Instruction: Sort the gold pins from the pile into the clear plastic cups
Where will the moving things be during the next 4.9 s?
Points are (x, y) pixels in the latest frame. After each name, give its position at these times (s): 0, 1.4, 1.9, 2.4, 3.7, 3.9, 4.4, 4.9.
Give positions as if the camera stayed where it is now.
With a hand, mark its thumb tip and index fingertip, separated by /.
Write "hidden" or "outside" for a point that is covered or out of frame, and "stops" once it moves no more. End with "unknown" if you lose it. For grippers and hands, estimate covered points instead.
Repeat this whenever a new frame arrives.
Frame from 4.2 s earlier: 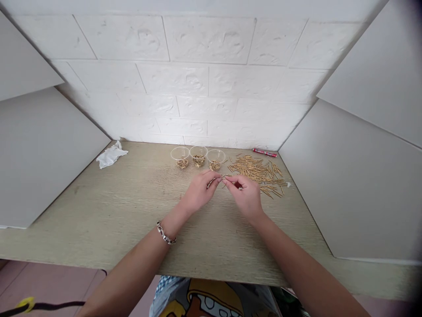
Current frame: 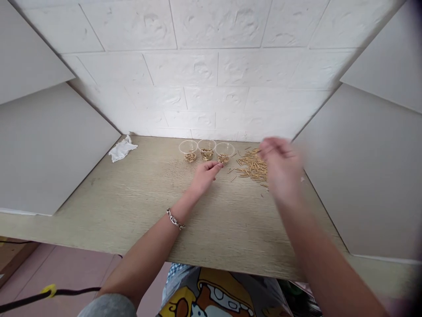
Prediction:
small gold pin: (223, 164) (227, 175) stops
left hand: (223, 165)/(224, 168) (228, 172)/(228, 177) (231, 172)/(234, 175) (230, 172)/(233, 174) (229, 173)/(230, 179) stops
right hand: (257, 148)/(257, 144) (229, 177)/(224, 177) (234, 169)/(232, 169) (234, 169)/(231, 169) (230, 174)/(229, 174) stops

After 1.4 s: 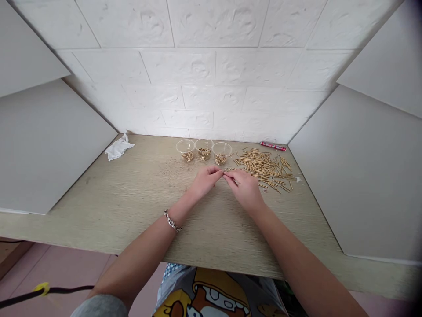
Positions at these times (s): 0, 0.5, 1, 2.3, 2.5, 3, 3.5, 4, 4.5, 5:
right hand: (225, 177)/(221, 177) (230, 169)/(229, 168) (231, 169)/(228, 169) (227, 174)/(226, 173) stops

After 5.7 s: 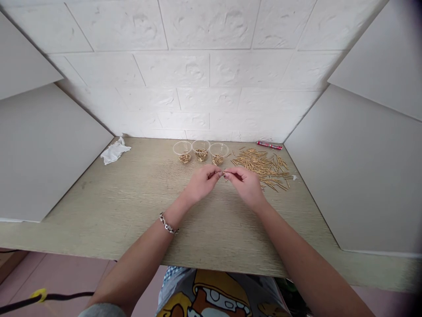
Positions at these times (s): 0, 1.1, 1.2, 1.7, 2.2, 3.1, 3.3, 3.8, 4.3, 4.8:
right hand: (226, 174)/(222, 173) (226, 176)/(222, 174) (226, 176)/(222, 175) (224, 175)/(222, 175) (224, 174)/(221, 175) (226, 174)/(224, 175) (225, 174)/(224, 178) (229, 168)/(231, 182) stops

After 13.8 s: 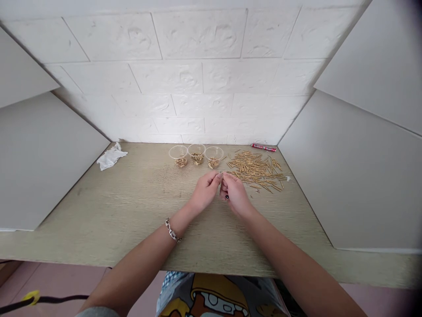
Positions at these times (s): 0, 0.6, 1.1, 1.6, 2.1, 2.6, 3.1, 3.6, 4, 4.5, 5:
right hand: (222, 173)/(227, 185) (223, 172)/(223, 184) (218, 176)/(217, 176) (218, 175)/(218, 176) (220, 177)/(217, 177) (220, 178)/(218, 178) (222, 176)/(218, 173) (222, 176)/(219, 175) (221, 178)/(220, 177) stops

